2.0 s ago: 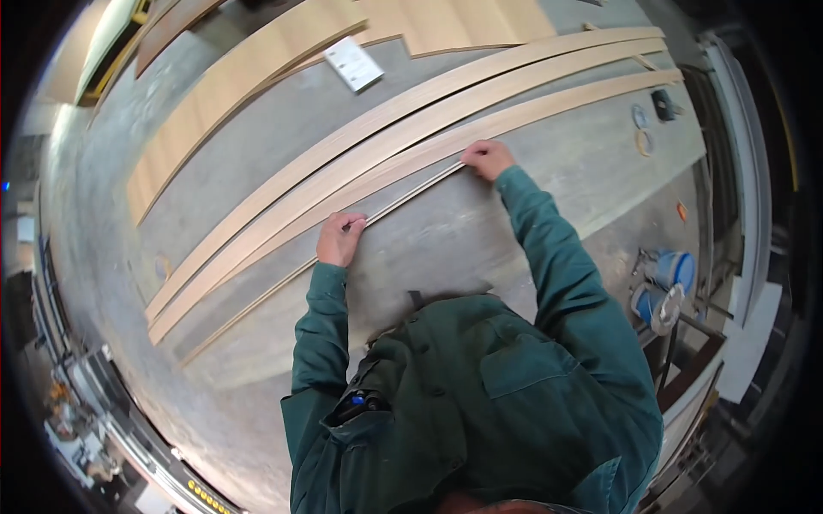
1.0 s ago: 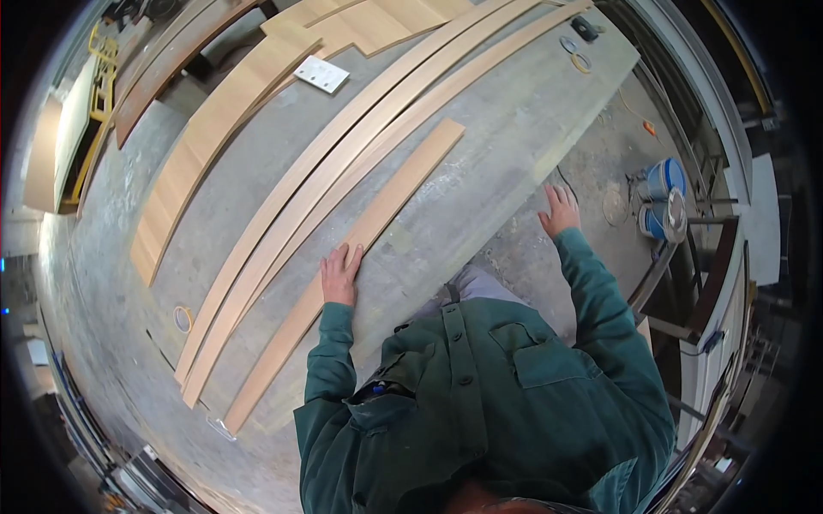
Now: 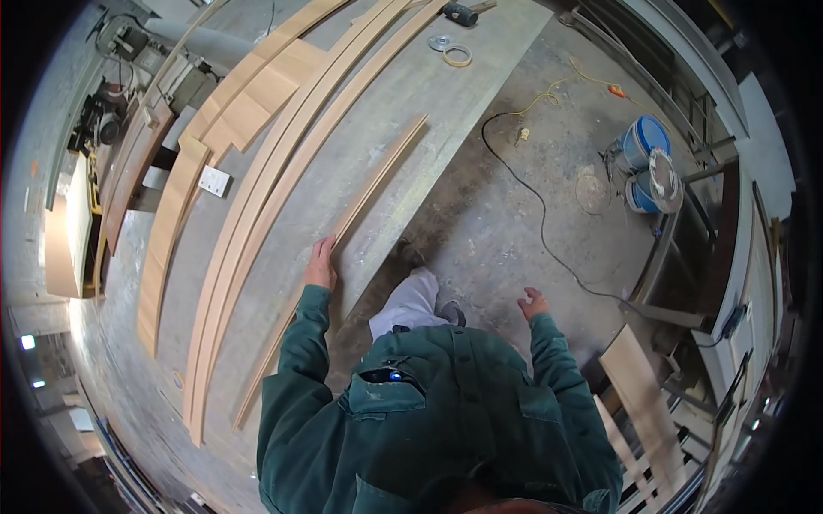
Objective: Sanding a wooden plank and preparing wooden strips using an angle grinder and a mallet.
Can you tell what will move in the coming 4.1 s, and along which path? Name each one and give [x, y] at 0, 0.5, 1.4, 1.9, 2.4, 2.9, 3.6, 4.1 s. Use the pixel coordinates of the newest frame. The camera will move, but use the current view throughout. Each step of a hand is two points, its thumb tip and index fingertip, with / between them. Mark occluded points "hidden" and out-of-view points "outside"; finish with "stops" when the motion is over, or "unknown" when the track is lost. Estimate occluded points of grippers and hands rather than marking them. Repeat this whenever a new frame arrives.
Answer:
short light wooden plank: [324, 257] [341, 257] [342, 230] [344, 216] [344, 201] [337, 226] [334, 244] [326, 255]
black rubber mallet: [462, 14] [462, 14] [462, 14] [462, 14] [467, 19] [476, 27] [425, 103] [411, 110]
left hand: [326, 265]/[334, 238] [343, 275]/[348, 244] [402, 152]/[398, 148] [411, 135]/[408, 137] [411, 139]/[407, 141] [377, 194]/[371, 187] [345, 237]/[341, 230] [344, 234]/[340, 230]
right hand: [516, 300]/[524, 288] [482, 171]/[479, 162] [423, 125]/[424, 125] [419, 126]/[422, 128] [490, 25]/[482, 11] [494, 40]/[495, 39] [444, 118]/[448, 109] [419, 129]/[435, 120]

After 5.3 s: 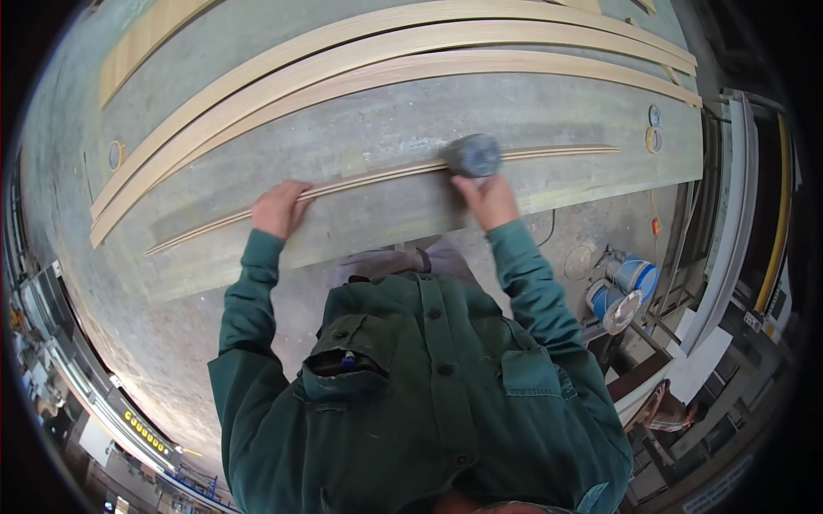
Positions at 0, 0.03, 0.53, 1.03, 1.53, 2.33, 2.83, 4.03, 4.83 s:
short light wooden plank: [373, 179] [370, 179] [336, 179] [333, 177] [296, 191] [282, 198] [230, 221] [284, 196] [412, 139]
black rubber mallet: [473, 158] [455, 160] [578, 150] [444, 151] [411, 166] [310, 183] [207, 226] [232, 214] [418, 145]
left hand: [310, 199]/[309, 188] [304, 200]/[303, 189] [294, 197]/[290, 190] [301, 190]/[296, 182] [215, 226]/[211, 217] [176, 243]/[172, 238] [177, 246]/[173, 238] [170, 244]/[167, 233] [217, 207]/[217, 195]
right hand: [457, 182]/[481, 180] [448, 184]/[472, 178] [550, 148]/[550, 161] [423, 171]/[448, 167] [391, 185]/[423, 192] [297, 206]/[330, 203] [203, 244]/[229, 242] [222, 235]/[252, 227] [392, 166]/[417, 166]

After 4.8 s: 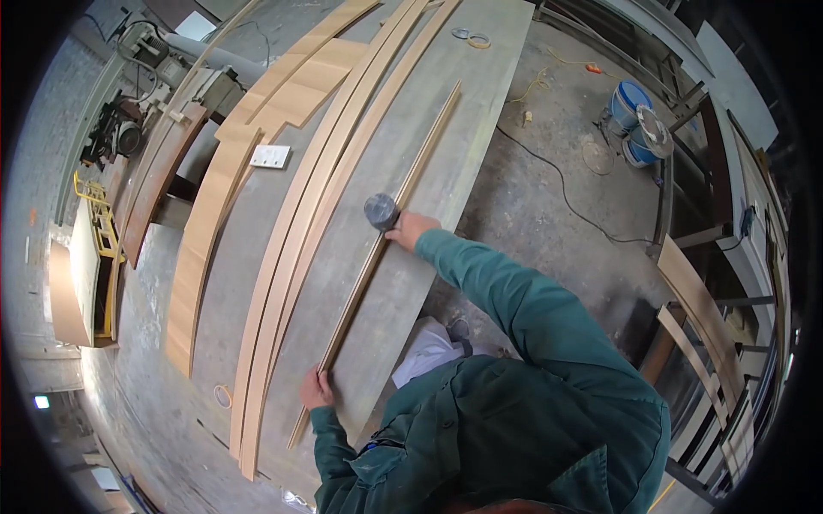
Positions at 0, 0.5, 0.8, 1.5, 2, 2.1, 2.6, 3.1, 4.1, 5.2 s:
short light wooden plank: [391, 221] [399, 241] [404, 241] [376, 253] [373, 260] [376, 257] [386, 256] [362, 232] hidden hidden
black rubber mallet: [382, 212] [429, 117] [461, 81] [474, 72] [459, 60] [464, 52] [471, 94] stops
left hand: [323, 372]/[317, 366] [383, 259]/[376, 254] [401, 223]/[394, 220] [376, 217]/[373, 223] [386, 220]/[372, 221] [388, 216]/[374, 217] [388, 229]/[379, 232] [364, 245]/[358, 236] [510, 156]/[509, 154] [577, 130]/[574, 128]
right hand: [384, 237]/[401, 224] [432, 146]/[450, 142] [459, 105]/[474, 103] [486, 84]/[478, 65] [463, 72]/[454, 52] [457, 84]/[444, 66] [513, 152]/[503, 140] [555, 249]/[557, 248] [577, 257]/[575, 259] [732, 237]/[743, 245]

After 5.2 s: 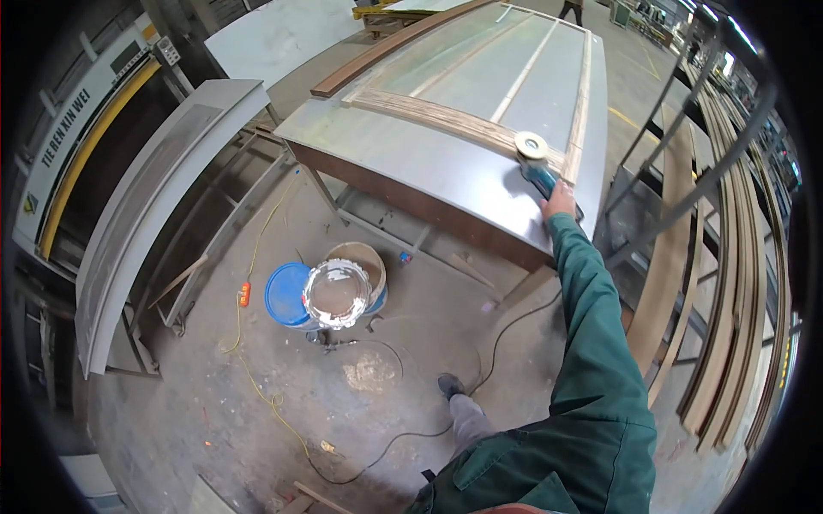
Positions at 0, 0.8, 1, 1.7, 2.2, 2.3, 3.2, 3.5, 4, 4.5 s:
blue angle grinder: [543, 177] [444, 361] [370, 454] outside outside outside hidden hidden hidden outside
left hand: [373, 478]/[366, 470] [413, 462]/[405, 450] [425, 473]/[415, 450] outside outside outside outside outside unknown
right hand: [542, 201]/[559, 179] [443, 359]/[434, 355] [384, 470]/[367, 456] outside outside outside unknown

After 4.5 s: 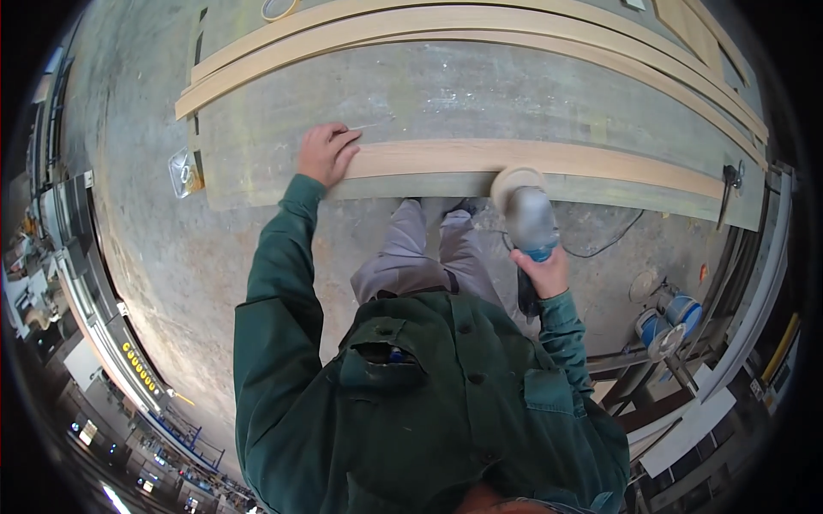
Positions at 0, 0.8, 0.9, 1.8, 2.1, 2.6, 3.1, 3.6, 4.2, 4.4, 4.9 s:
short light wooden plank: [553, 157] [542, 161] [540, 159] [556, 158] [558, 155] [560, 155] [566, 153] [572, 166] [582, 165] stops
blue angle grinder: [532, 234] [371, 227] [376, 225] [430, 212] [524, 208] [571, 206] [577, 207] [655, 223] [638, 217] [641, 212] [683, 217]
left hand: [356, 149]/[360, 134] [348, 155]/[350, 147] [348, 155]/[350, 146] [345, 152]/[350, 144] [433, 172]/[447, 147] [463, 164]/[477, 139] [455, 160]/[469, 139] [482, 169]/[491, 140] [603, 162]/[614, 143] stops
right hand: [513, 254]/[527, 237] [359, 253]/[396, 207] [363, 253]/[401, 209] [416, 237]/[458, 204] [506, 223]/[533, 205] [558, 219]/[576, 204] [567, 221]/[585, 204] [654, 220]/[646, 227] [636, 234]/[645, 211] [641, 231]/[646, 207] [681, 220]/[677, 218]

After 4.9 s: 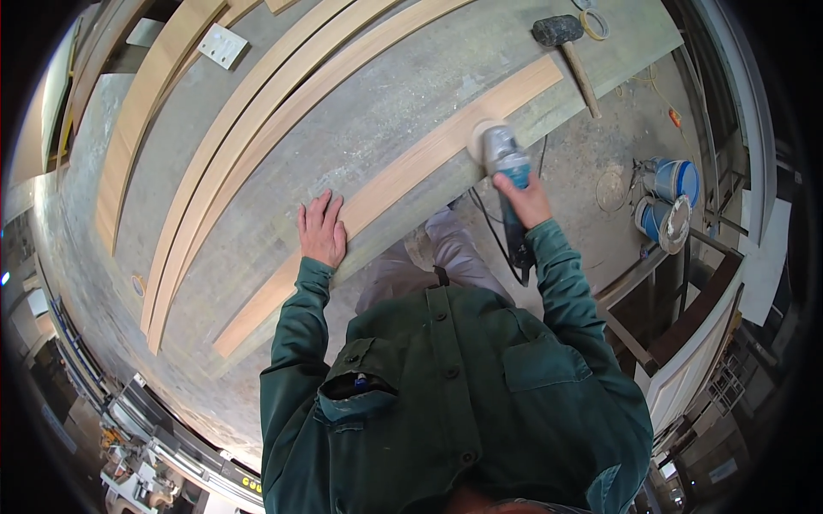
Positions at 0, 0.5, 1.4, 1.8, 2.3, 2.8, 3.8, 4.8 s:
short light wooden plank: [383, 190] [376, 187] [351, 211] [343, 220] [339, 222] [352, 220] [339, 210] [339, 210]
blue angle grinder: [507, 164] [456, 194] [485, 200] [474, 190] [558, 162] [518, 199] [503, 153] [333, 253]
left hand: [339, 225]/[338, 199] [335, 225]/[336, 201] [353, 243]/[342, 213] [339, 258]/[328, 230] [332, 256]/[323, 230] [337, 227]/[335, 217] [363, 322]/[356, 308] [378, 362]/[380, 361]
right hand: [492, 182]/[509, 166] [449, 221]/[473, 177] [474, 226]/[500, 188] [467, 214]/[489, 176] [553, 165]/[552, 168] [507, 212]/[519, 202] [491, 171]/[506, 153] [331, 276]/[336, 237]

